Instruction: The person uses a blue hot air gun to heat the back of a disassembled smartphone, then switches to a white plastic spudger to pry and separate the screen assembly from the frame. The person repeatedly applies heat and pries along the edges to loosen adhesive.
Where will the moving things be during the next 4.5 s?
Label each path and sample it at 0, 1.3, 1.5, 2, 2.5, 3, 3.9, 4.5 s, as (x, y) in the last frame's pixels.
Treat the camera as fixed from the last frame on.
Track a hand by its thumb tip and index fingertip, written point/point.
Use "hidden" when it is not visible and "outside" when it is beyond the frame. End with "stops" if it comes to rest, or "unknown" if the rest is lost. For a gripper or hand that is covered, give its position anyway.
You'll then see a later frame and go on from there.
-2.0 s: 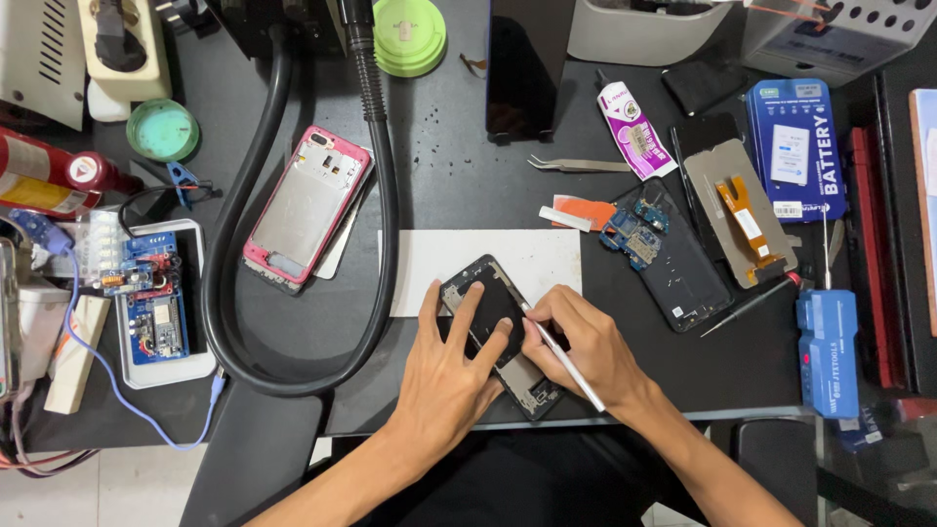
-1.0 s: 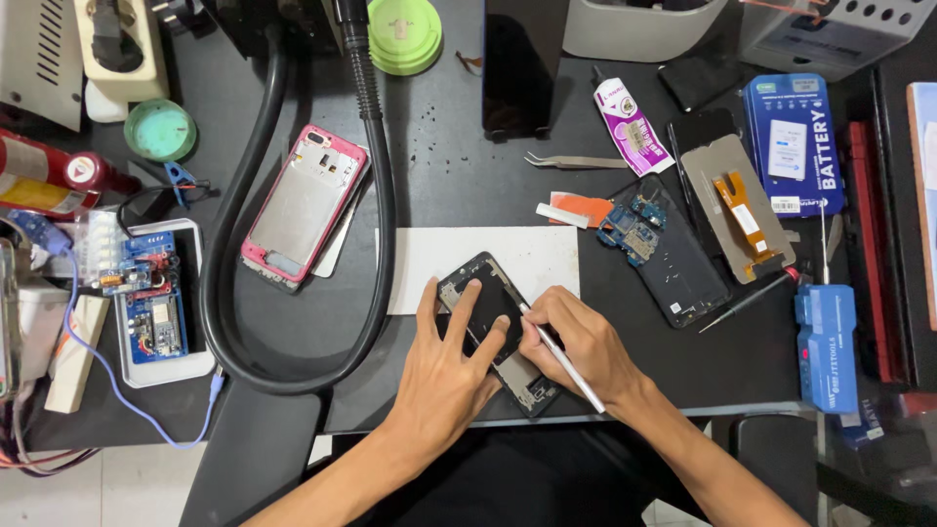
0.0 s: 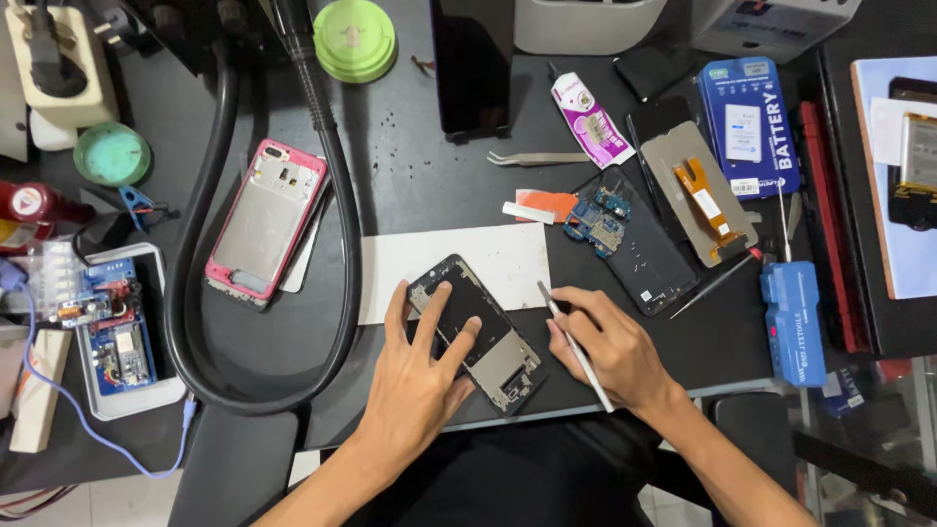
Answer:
black smartphone frame: (477, 334) (479, 335) (479, 338) (481, 336) (505, 356) (501, 356) (482, 347) (476, 351)
thin white pry tool with metal blade: (575, 347) (539, 330) (541, 331) (549, 339) (572, 324) (568, 331) (572, 316) (571, 325)
left hand: (464, 387)/(477, 323) (470, 388)/(480, 321) (470, 388)/(480, 322) (462, 386)/(478, 325) (469, 399)/(498, 344) (470, 385)/(500, 339) (433, 372)/(473, 346) (437, 372)/(476, 346)
right hand: (552, 329)/(564, 322) (516, 310)/(526, 300) (519, 314)/(524, 303) (529, 327)/(507, 269) (550, 313)/(554, 295) (540, 316)/(553, 303) (541, 312)/(545, 297) (534, 314)/(540, 302)

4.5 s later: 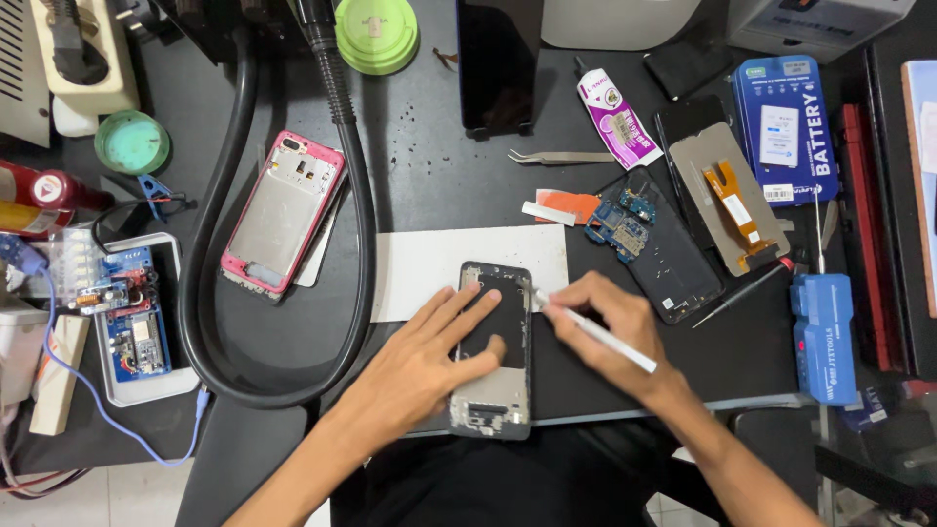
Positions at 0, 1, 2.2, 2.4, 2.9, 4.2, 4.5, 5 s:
black smartphone frame: (492, 350) (521, 358) (483, 345) (480, 343) (458, 322) stops
thin white pry tool with metal blade: (591, 328) (577, 348) (593, 305) (611, 310) (550, 339) (560, 351) stops
left hand: (451, 370)/(493, 345) (495, 380)/(535, 339) (434, 368)/(502, 348) (451, 367)/(500, 347) (517, 344)/(468, 269) (504, 336)/(455, 284) (506, 339)/(459, 289) (504, 331)/(455, 283)
right hand: (553, 314)/(560, 303) (545, 316)/(556, 309) (553, 299)/(554, 290) (560, 288)/(549, 276) (509, 326)/(509, 298) (533, 323)/(549, 317) stops

